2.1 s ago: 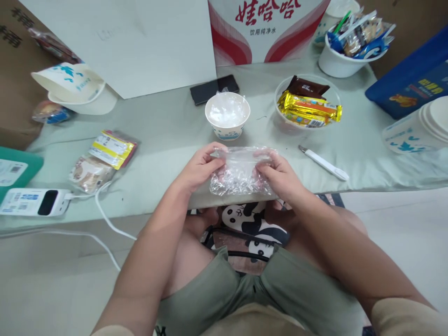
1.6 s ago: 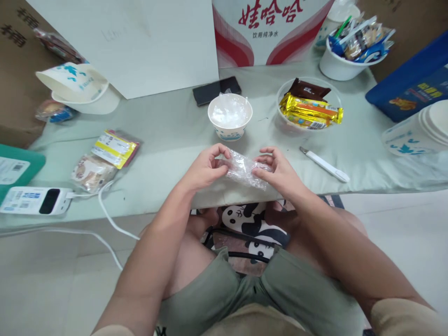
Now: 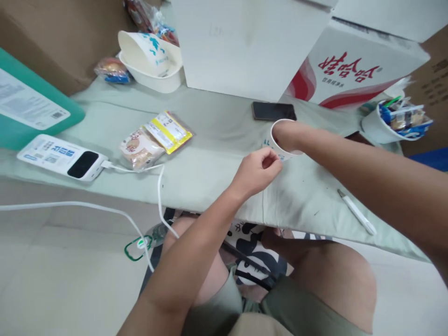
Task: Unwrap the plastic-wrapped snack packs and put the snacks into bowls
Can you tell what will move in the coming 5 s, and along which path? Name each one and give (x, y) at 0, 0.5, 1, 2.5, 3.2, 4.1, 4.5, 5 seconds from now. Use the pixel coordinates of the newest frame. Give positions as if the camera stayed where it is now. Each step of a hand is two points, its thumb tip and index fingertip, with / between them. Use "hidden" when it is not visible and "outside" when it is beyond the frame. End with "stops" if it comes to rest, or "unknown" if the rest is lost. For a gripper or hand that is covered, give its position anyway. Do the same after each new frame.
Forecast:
pink and yellow snack packs: (169, 132) (169, 132) (185, 124) (299, 194) (290, 194) (286, 178) (298, 179) (304, 183)
clear plastic wrap sheet: (169, 132) (169, 132) (186, 124) (297, 193) (287, 192) (284, 177) (294, 179) (298, 189)
white utility knife: (358, 213) (358, 213) hidden (317, 191) (337, 198) (363, 203) stops

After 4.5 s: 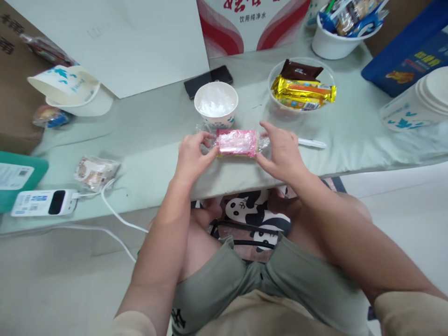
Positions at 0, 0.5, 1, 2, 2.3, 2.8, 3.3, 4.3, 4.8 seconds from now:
pink and yellow snack packs: (237, 143) (230, 146) (230, 153) (268, 139) (334, 44) (299, 73) (311, 69) stops
clear plastic wrap sheet: (237, 144) (232, 153) (230, 174) (232, 172) (245, 166) (246, 165) (228, 170) (240, 175) (235, 168)
left hand: (216, 148)/(214, 143) (200, 149)/(197, 152) (212, 153)/(206, 157) (209, 149)/(204, 143) (214, 147)/(211, 139) (218, 143)/(213, 138) (202, 151)/(198, 136) (220, 162)/(214, 141) (190, 117)/(192, 132)
right hand: (259, 153)/(256, 128) (267, 173)/(264, 177) (258, 158)/(263, 140) (257, 166)/(262, 121) (313, 90)/(321, 34) (294, 91)/(298, 64) (254, 153)/(255, 133) (274, 151)/(278, 129) (272, 148)/(275, 148)

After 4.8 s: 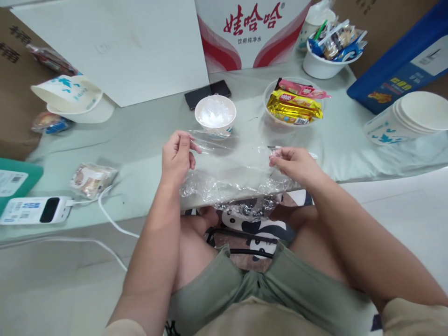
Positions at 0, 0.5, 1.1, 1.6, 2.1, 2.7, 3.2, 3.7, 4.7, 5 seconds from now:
clear plastic wrap sheet: (232, 177) (238, 166) (234, 161) (248, 168) (253, 169) (238, 181) (241, 171) (239, 174) (240, 173) (247, 163)
left hand: (191, 130)/(192, 143) (186, 132)/(189, 142) (173, 131)/(182, 139) (202, 150)/(197, 147) (199, 155)/(201, 155) (216, 165)/(213, 147) (211, 144)/(208, 155) (229, 162)/(215, 161) (230, 160)/(220, 161) (207, 142)/(204, 148)
right hand: (268, 159)/(271, 158) (290, 145)/(304, 144) (273, 142)/(276, 143) (293, 142)/(295, 148) (302, 151)/(306, 163) (293, 160)/(286, 159) (246, 165)/(246, 167) (243, 170)/(244, 173) (250, 167)/(252, 169) (255, 159)/(261, 161)

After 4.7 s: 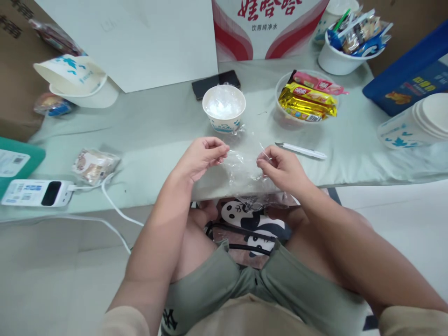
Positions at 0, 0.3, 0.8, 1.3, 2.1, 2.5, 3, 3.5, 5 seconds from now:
clear plastic wrap sheet: (246, 168) (254, 158) (254, 149) (255, 172) (257, 157) (257, 165) (252, 153) (246, 149) hidden
left hand: (237, 153)/(226, 154) (214, 133)/(210, 140) (245, 152)/(243, 149) (233, 150)/(231, 152) (251, 160)/(247, 154) (235, 149)/(233, 154) (232, 148)/(225, 137) (244, 147)/(236, 141) (277, 113)/(277, 87)
right hand: (257, 163)/(259, 165) (262, 154)/(268, 157) (259, 166)/(258, 157) (275, 156)/(275, 161) (261, 159)/(268, 151) (278, 149)/(274, 158) (258, 159)/(261, 159) (260, 156)/(249, 148) (305, 123)/(299, 133)

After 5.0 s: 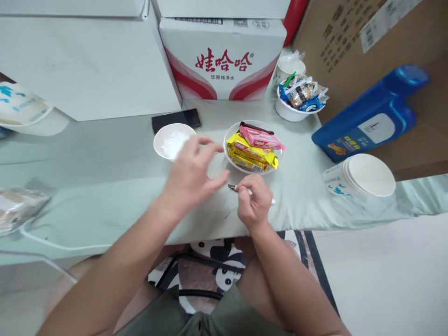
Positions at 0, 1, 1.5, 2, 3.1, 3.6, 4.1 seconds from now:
pink and yellow snack packs: (261, 139) (310, 120) (308, 95) (308, 77) (301, 71) stops
clear bowl of yellow and brown snacks: (252, 149) (301, 132) (300, 107) (299, 89) (294, 88) stops
paper cup of crumpled plastic: (174, 144) (174, 144) (174, 144) (174, 144) (241, 132) (300, 112) (297, 97)
left hand: (221, 168)/(221, 146) (300, 150)/(309, 117) (306, 121)/(306, 91) (309, 103)/(304, 75) (244, 144)/(239, 127) (310, 120)/(299, 106) (306, 103)/(296, 91)
right hand: (241, 186)/(236, 194) (289, 176)/(293, 178) (282, 183)/(288, 185) (278, 179)/(283, 179) (244, 147)/(249, 141) (279, 151)/(283, 149) (278, 149)/(280, 147)

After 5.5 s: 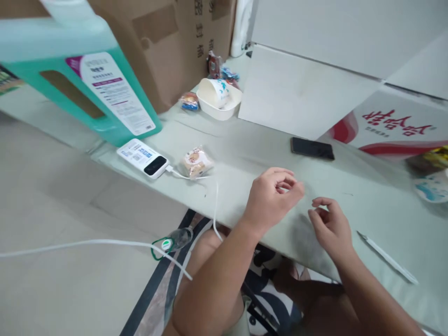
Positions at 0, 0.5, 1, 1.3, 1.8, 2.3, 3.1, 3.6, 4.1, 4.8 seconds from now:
white rectangular paper bowl: (220, 106) (220, 106) (220, 106) (219, 105) (247, 132) (350, 203) stops
empty paper cup with blue print: (214, 92) (214, 92) (214, 92) (213, 94) (253, 118) (349, 199) (301, 174) (305, 174) stops
plastic-wrapped beige snack pack: (197, 162) (197, 162) (197, 162) (197, 162) (197, 162) (197, 162) (197, 162) (197, 162) (229, 147) (324, 204)
left hand: (303, 185)/(298, 195) (325, 192)/(321, 177) (271, 172)/(260, 147) (259, 171)/(251, 150) (253, 167)/(254, 163) (309, 186)/(305, 186) (317, 242)/(312, 252) unknown
right hand: (311, 212)/(315, 207) (346, 210)/(342, 200) (237, 144)/(225, 131) (224, 125)/(219, 122) (262, 164)/(254, 158) (377, 238)/(365, 229) (323, 181)/(317, 178) (203, 162)/(208, 145) (225, 162)/(232, 140) (405, 270)/(411, 250)

